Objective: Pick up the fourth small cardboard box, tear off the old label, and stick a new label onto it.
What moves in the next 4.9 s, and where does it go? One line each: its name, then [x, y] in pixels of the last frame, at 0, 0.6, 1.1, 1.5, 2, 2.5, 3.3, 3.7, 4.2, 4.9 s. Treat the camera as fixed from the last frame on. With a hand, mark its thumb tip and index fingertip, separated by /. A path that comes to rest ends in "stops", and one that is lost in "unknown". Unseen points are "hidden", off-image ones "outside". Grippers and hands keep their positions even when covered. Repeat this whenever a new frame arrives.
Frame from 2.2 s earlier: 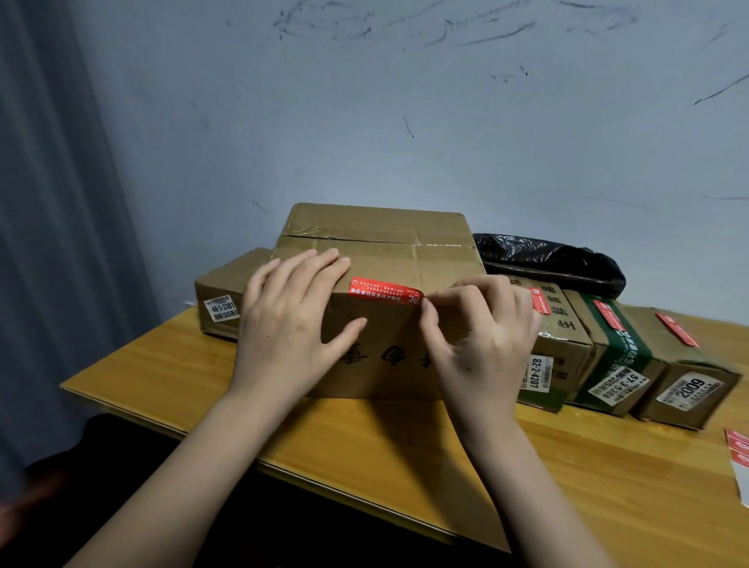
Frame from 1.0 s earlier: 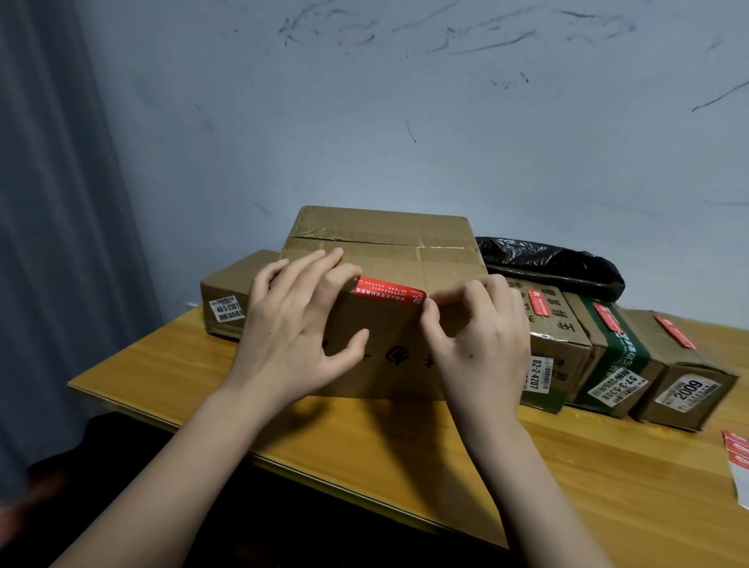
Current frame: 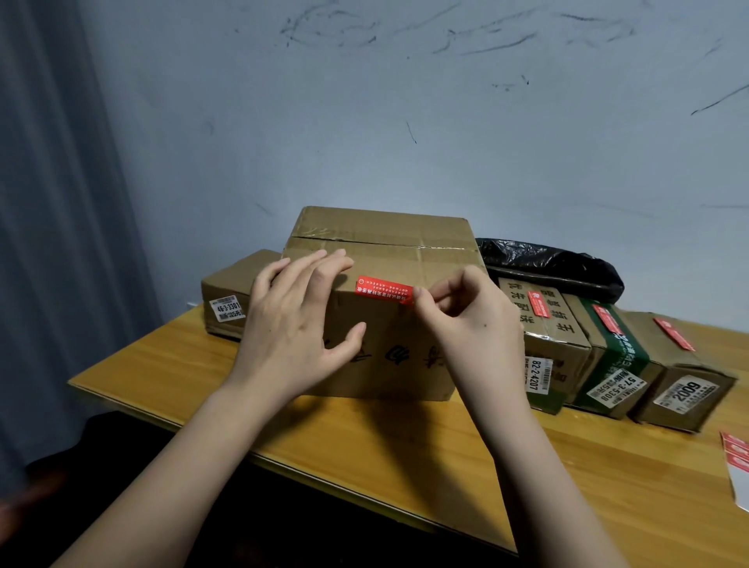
large cardboard box: [382, 302] [382, 303] [381, 303] [379, 304] [386, 305] [388, 309] [393, 333] stops
red sticker label: [387, 289] [386, 291] [386, 290] [383, 282] [437, 261] [473, 217] [486, 214] [462, 144] [439, 115] [421, 121]
left hand: [364, 319]/[345, 257] [356, 311]/[340, 255] [349, 312]/[337, 255] [349, 316]/[336, 252] [362, 317]/[346, 255] [367, 310]/[348, 250] [380, 307]/[348, 254] [423, 238]/[412, 247] [426, 158]/[440, 181] [405, 151]/[403, 172]
right hand: [415, 284]/[434, 301] [411, 281]/[429, 301] [406, 274]/[423, 291] [412, 267]/[433, 287] [470, 253]/[482, 269] [467, 272]/[488, 241] [488, 272]/[506, 242] [480, 228]/[477, 191] [440, 218]/[439, 167] [431, 217]/[443, 173]

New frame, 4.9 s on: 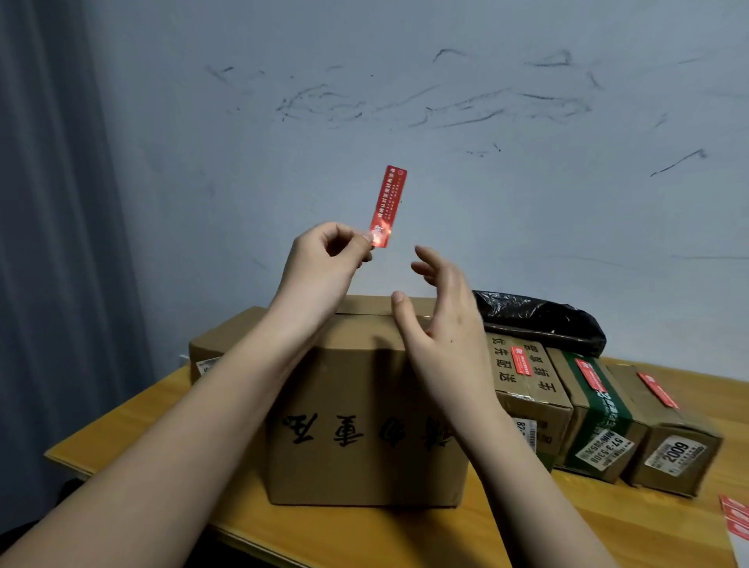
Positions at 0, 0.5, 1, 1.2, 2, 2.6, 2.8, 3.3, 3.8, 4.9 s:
red sticker label: [387, 206] [395, 273] [378, 279] [373, 295] [372, 311] [371, 313] [372, 314] [373, 315] hidden [370, 313]
left hand: [375, 232]/[374, 250] [376, 263]/[362, 276] [363, 268]/[349, 282] [355, 286]/[341, 298] [356, 304]/[339, 309] [356, 305]/[339, 309] [355, 301]/[336, 306] [352, 293]/[334, 289] [365, 326]/[379, 295] [363, 340]/[351, 302]
right hand: [398, 293]/[410, 250] [422, 238]/[425, 256] [400, 266]/[412, 279] [393, 283]/[410, 291] [390, 303]/[399, 307] [391, 302]/[403, 305] [392, 302]/[403, 305] [395, 294]/[409, 292] [371, 329]/[362, 295] [374, 351]/[389, 303]

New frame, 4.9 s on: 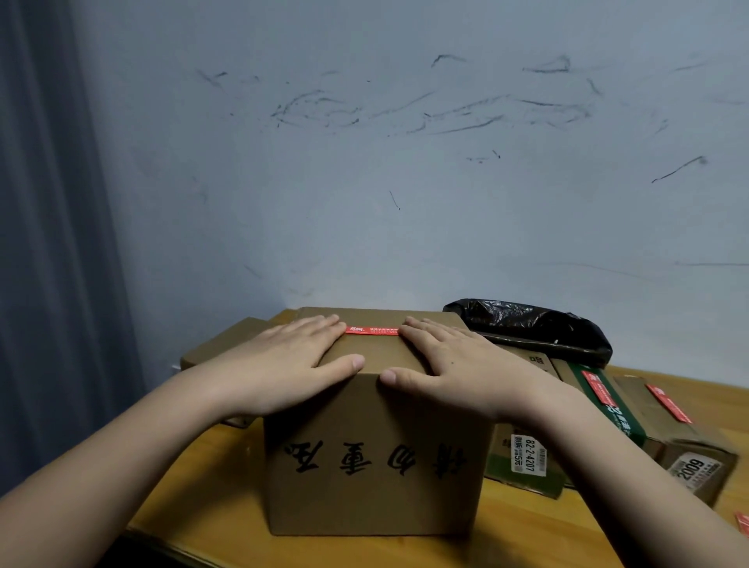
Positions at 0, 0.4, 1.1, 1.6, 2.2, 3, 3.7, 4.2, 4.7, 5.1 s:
large cardboard box: [374, 419] [374, 419] [374, 419] [376, 415] [382, 390] [415, 393] [397, 398] [385, 435] [384, 391] [390, 370]
red sticker label: [372, 331] [372, 331] [372, 331] [372, 331] [392, 348] [423, 391] [399, 434] [387, 470] [387, 492] hidden
crumpled red sticker label: hidden hidden hidden hidden hidden hidden [425, 303] [424, 297] [422, 292] [426, 285]
left hand: [368, 361]/[353, 316] [376, 349]/[365, 305] [370, 350]/[337, 309] [299, 347]/[273, 317] [292, 392]/[273, 337] [328, 428]/[301, 367] [275, 389]/[295, 363] [251, 375]/[290, 366] [289, 396]/[283, 379] [316, 410]/[297, 359]
right hand: [379, 371]/[393, 317] [362, 379]/[386, 305] [369, 387]/[403, 308] [432, 321]/[453, 301] [457, 398]/[489, 323] [482, 402]/[546, 355] [509, 430]/[527, 372] [523, 408]/[494, 375] [490, 422]/[498, 372] [481, 431]/[491, 364]

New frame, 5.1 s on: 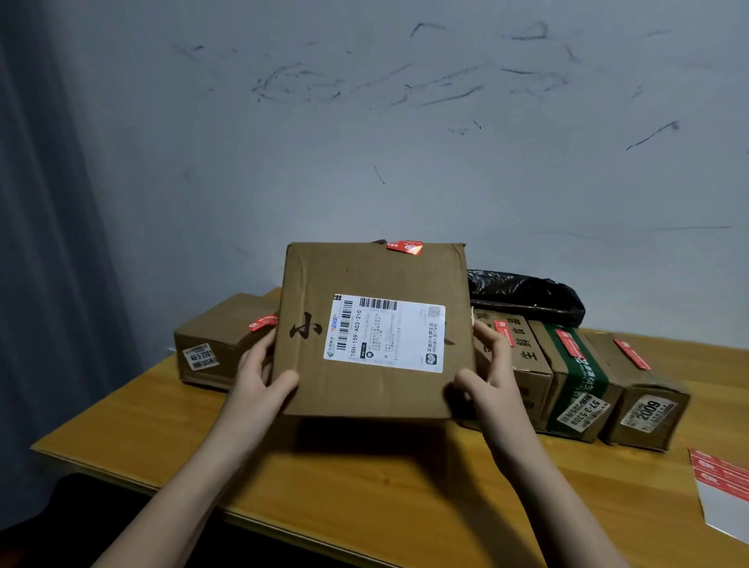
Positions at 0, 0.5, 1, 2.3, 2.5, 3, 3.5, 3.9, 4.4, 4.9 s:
large cardboard box: [374, 333] [368, 358] [368, 363] stops
crumpled red sticker label: [403, 247] [390, 280] [390, 318] [385, 324] [384, 325] [381, 323] [378, 323] [377, 322] [373, 321] [372, 318]
left hand: [303, 368]/[284, 323] [321, 372]/[277, 331] [321, 379]/[276, 340] [362, 343]/[346, 302] [361, 341]/[340, 296] [363, 340]/[340, 294] [362, 338]/[340, 295] [363, 339]/[341, 297] [363, 339]/[343, 297] [367, 335]/[346, 302]
right hand: [454, 377]/[464, 318] [429, 365]/[457, 319] [430, 364]/[458, 332] [421, 329]/[427, 322] [420, 328]/[427, 323] [418, 327]/[427, 329] [414, 327]/[421, 331] [407, 328]/[415, 333] [393, 312]/[408, 320] [381, 289]/[399, 299]

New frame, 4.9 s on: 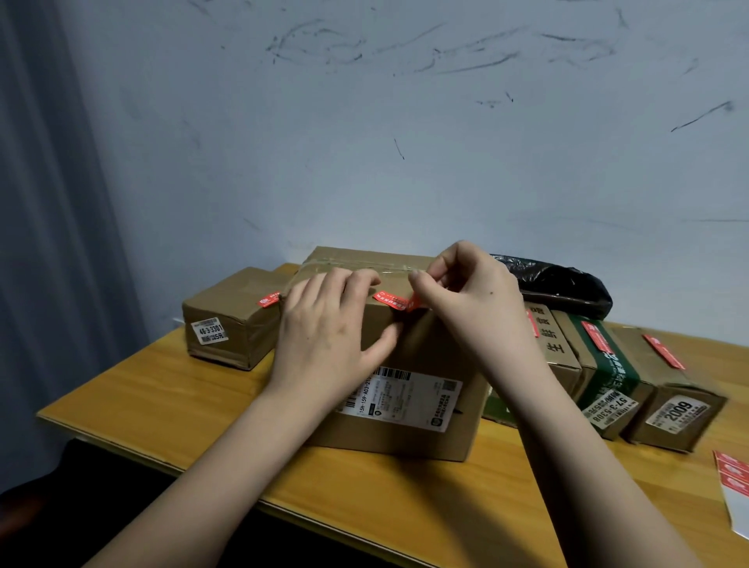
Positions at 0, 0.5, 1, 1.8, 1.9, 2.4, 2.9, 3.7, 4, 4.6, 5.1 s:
crumpled red sticker label: [399, 301] [412, 299] [404, 289] [398, 260] [402, 256] [462, 231] [519, 207] [553, 219] [546, 221] [537, 235] [553, 228]
left hand: [392, 318]/[369, 282] [397, 304]/[389, 297] [399, 297]/[390, 281] [382, 269]/[379, 234] [377, 240]/[382, 231] [453, 215]/[458, 201] [523, 205]/[532, 180] [553, 218]/[563, 189] [541, 215]/[555, 192] [534, 179]/[544, 197] [550, 161]/[551, 195]
right hand: [410, 270]/[430, 281] [408, 265]/[429, 273] [412, 257]/[431, 265] [420, 233]/[439, 244] [424, 232]/[441, 246] [477, 205]/[485, 222] [534, 189]/[541, 179] [573, 197]/[548, 187] [568, 200]/[561, 188] [545, 219]/[544, 222] [566, 217]/[558, 226]

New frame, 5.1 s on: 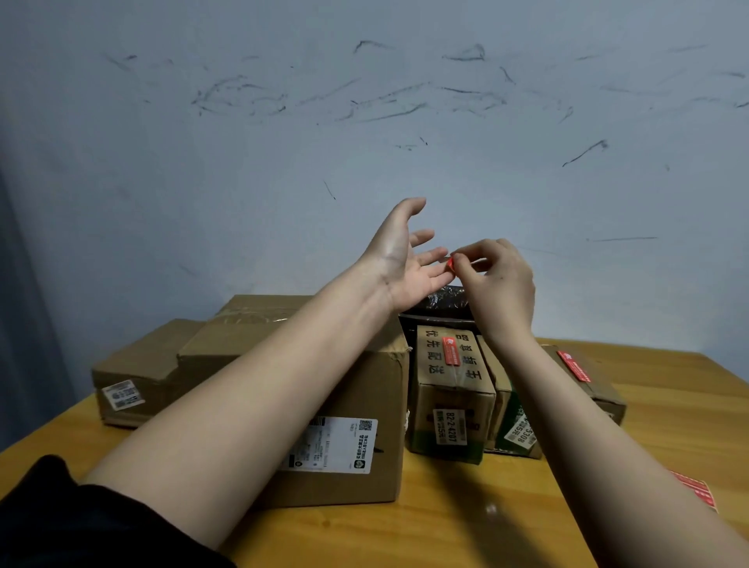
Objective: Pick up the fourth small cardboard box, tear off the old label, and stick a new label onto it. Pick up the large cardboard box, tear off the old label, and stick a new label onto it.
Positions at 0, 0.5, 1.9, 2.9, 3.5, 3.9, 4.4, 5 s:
sheet of red labels: [699, 492] [699, 492] [699, 492] [699, 492] [699, 492] [707, 513] [716, 514] [704, 480]
left hand: [432, 206]/[444, 234] [468, 237]/[466, 228] [455, 285]/[450, 291] [592, 322]/[595, 320] [653, 466]/[642, 448] [671, 497]/[645, 459] [670, 500]/[670, 451] [652, 457]/[663, 446]
right hand: [460, 253]/[454, 261] [465, 241]/[462, 243] [464, 306]/[468, 301] [598, 352]/[599, 365] [686, 480]/[684, 459] [673, 488]/[683, 463] [707, 480]/[707, 452] [702, 468]/[735, 455]

